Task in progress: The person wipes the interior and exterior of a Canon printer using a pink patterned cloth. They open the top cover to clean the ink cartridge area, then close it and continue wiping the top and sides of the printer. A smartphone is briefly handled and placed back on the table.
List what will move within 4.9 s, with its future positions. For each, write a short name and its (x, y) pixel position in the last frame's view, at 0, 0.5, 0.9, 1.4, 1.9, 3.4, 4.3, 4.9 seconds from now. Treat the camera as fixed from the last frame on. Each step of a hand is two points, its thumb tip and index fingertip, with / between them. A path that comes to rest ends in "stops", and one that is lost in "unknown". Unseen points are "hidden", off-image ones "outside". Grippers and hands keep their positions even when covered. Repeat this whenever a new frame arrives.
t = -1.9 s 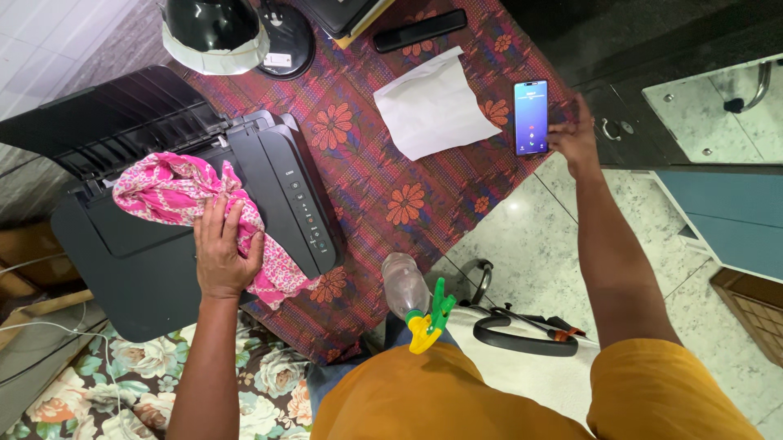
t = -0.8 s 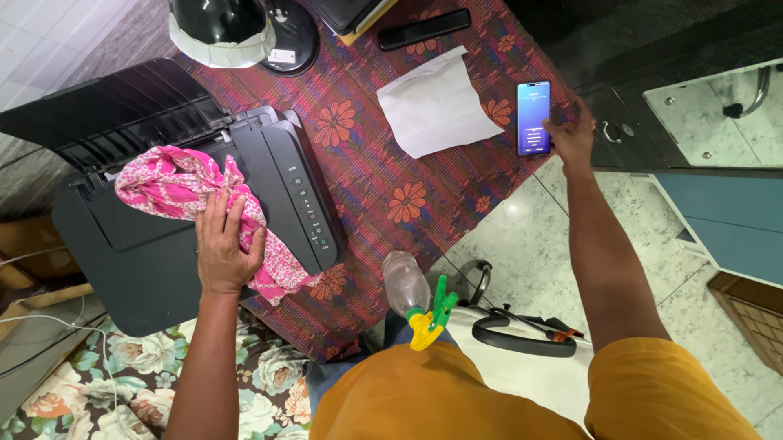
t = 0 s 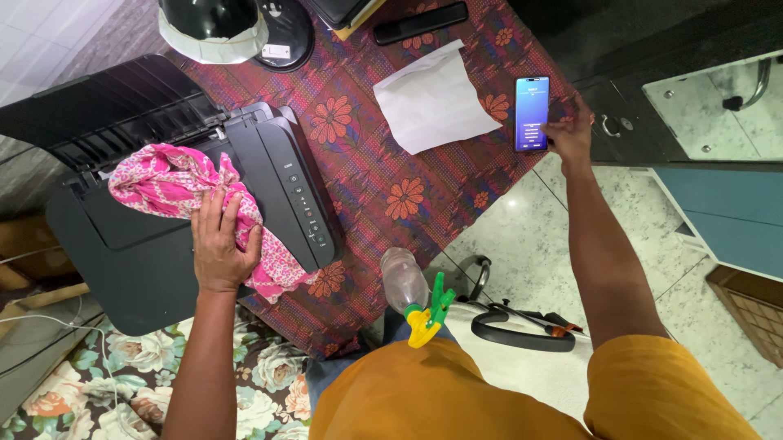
pink patterned cloth: (206, 202) (207, 203) (206, 204) (208, 203) (210, 205) (319, 215) (492, 249) (563, 210)
clear spray bottle with yellow-green trigger: (410, 293) (410, 293) (410, 293) (410, 293) (410, 293) (410, 293) (429, 284) (545, 55)
left hand: (258, 227)/(237, 194) (260, 228)/(239, 196) (259, 228)/(238, 196) (260, 229)/(240, 197) (262, 230)/(241, 198) (275, 237)/(248, 207) (440, 302)/(427, 262) (576, 68)/(546, 21)
right hand: (543, 125)/(574, 95) (541, 127)/(572, 97) (532, 137)/(575, 91) (547, 149)/(576, 103) (542, 148)/(578, 105) (312, 200)/(293, 165) (502, 228)/(494, 217) (569, 192)/(554, 179)

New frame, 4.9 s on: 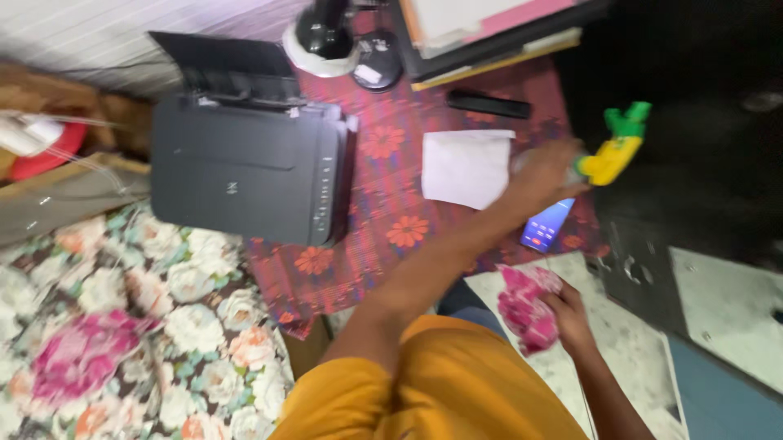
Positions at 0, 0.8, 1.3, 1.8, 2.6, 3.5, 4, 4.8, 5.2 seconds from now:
pink patterned cloth: (529, 308) (489, 229) (373, 87) (375, 77) (363, 67) (357, 92) (366, 99) (402, 144) (321, 103)
black Canon printer: (248, 161) (248, 161) (259, 146) (269, 133) (287, 158) (332, 208) (326, 210) (277, 204) (289, 207)
clear spray bottle with yellow-green trigger: (569, 167) (545, 119) stops
left hand: (586, 189)/(580, 142) (466, 210)/(455, 193) (296, 226)/(319, 223) (232, 225)/(263, 220) (225, 251)/(237, 234) (284, 286)/(300, 287) (260, 272)/(263, 279) (244, 238)/(240, 228) (263, 243)/(258, 229)
right hand: (541, 296)/(535, 279) (485, 212)/(481, 201) (358, 61)/(357, 67) (350, 45)/(353, 60) (351, 52)/(354, 66) (348, 86)/(354, 97) (353, 88)/(356, 92) (405, 115)/(414, 106) (316, 63)/(328, 60)

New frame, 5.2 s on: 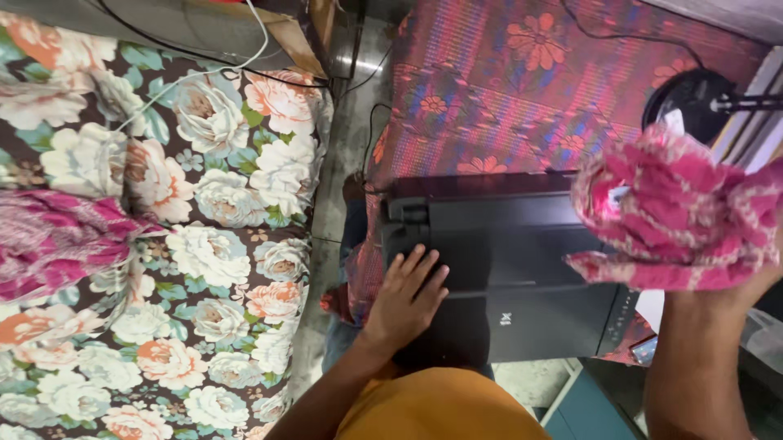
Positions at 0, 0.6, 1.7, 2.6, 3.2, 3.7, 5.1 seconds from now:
pink patterned cloth: (673, 214) (500, 191) (428, 229) (421, 251) (450, 225) (443, 188) (546, 199)
black Canon printer: (504, 271) (522, 282) (524, 315) stops
left hand: (444, 294)/(445, 273) (459, 310)/(463, 289) (463, 326)/(469, 304) (470, 336)/(476, 309) (476, 340)/(484, 311) (485, 343)/(493, 315) (471, 340)/(479, 319)
right hand: (760, 206)/(745, 184) (495, 229)/(480, 200) (449, 246)/(426, 228) (451, 262)/(415, 247) (464, 244)/(434, 203) (464, 225)/(449, 204) (521, 207)/(520, 204)

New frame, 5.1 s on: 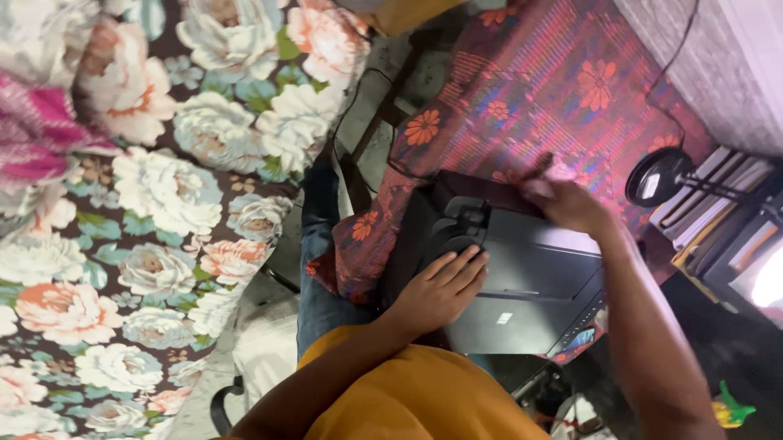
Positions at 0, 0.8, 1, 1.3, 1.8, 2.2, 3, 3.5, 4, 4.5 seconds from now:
pink patterned cloth: (536, 175) (440, 169) (560, 180) (478, 169) (572, 202) (604, 217) (578, 222) (582, 233) (624, 234) (596, 237)
left hand: (471, 290)/(480, 271) (460, 300)/(465, 279) (456, 298)/(461, 277) (455, 298)/(459, 275) (462, 297)/(463, 274) (470, 302)/(471, 280) (471, 313)/(470, 294) (471, 315)/(474, 296) (474, 318)/(479, 301) (480, 317)/(483, 297)
right hand: (514, 178)/(509, 176) (465, 213)/(459, 201) (561, 201)/(560, 192) (490, 213)/(475, 200) (588, 224)/(584, 225) (617, 252)/(608, 234) (578, 244)/(576, 227) (578, 252)/(583, 225) (618, 250)/(637, 227) (596, 259)/(590, 239)

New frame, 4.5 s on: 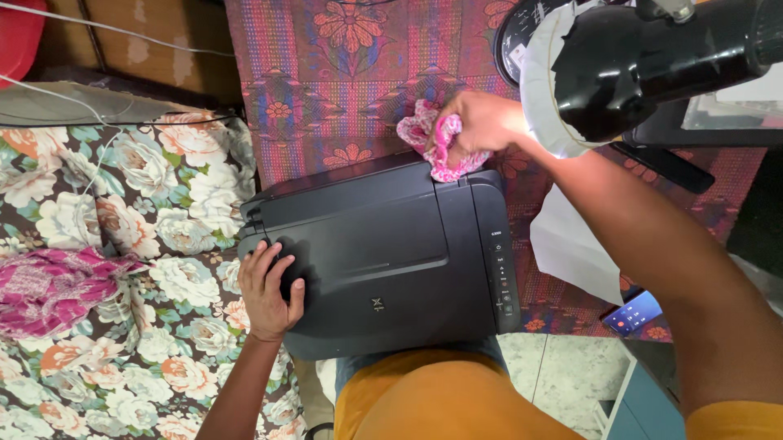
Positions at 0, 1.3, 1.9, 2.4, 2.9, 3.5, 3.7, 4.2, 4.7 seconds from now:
pink patterned cloth: (438, 141) (464, 139) (460, 142) (460, 131) (460, 220) (447, 210) (456, 259) (475, 266) (454, 209)
left hand: (300, 276)/(291, 256) (294, 274)/(282, 255) (287, 269)/(275, 250) (277, 268)/(261, 247) (269, 259)/(250, 239) (266, 258)/(246, 237) (266, 255)/(247, 234) (269, 246)/(249, 224) (267, 240)/(251, 221)
right hand: (451, 168)/(439, 147) (467, 173)/(474, 162) (454, 161)/(470, 126) (456, 136)/(458, 116) (459, 243)/(465, 228) (449, 237)/(451, 219) (456, 285)/(455, 269) (479, 281)/(486, 268) (448, 226)/(456, 220)

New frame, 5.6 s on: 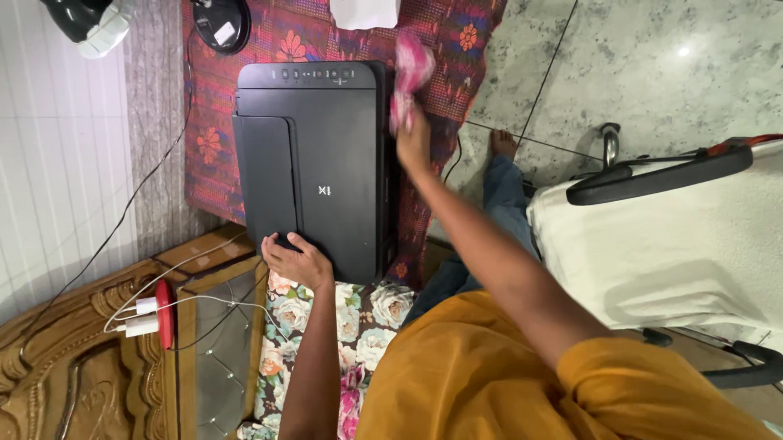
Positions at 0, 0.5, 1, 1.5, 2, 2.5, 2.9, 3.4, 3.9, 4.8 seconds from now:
pink patterned cloth: (410, 76) (406, 209) (402, 216) (355, 258) (381, 295) (355, 294) (368, 337) (356, 264) (382, 233) (368, 300)
left hand: (289, 231)/(274, 233) (287, 225)/(272, 225) (280, 224)/(265, 225) (277, 223)/(265, 222) (260, 245)/(248, 233) (350, 326)/(348, 310) (373, 329)/(348, 315) (360, 267)/(355, 263) (367, 253)/(368, 251) (374, 286)/(344, 297)
right hand: (402, 122)/(405, 101) (411, 217)/(410, 198) (413, 217)/(404, 208) (369, 270)/(354, 256) (401, 297)/(391, 291) (358, 297)/(340, 293) (359, 330)/(327, 315) (303, 217)/(264, 199) (307, 202)/(275, 181) (298, 203)/(257, 185)

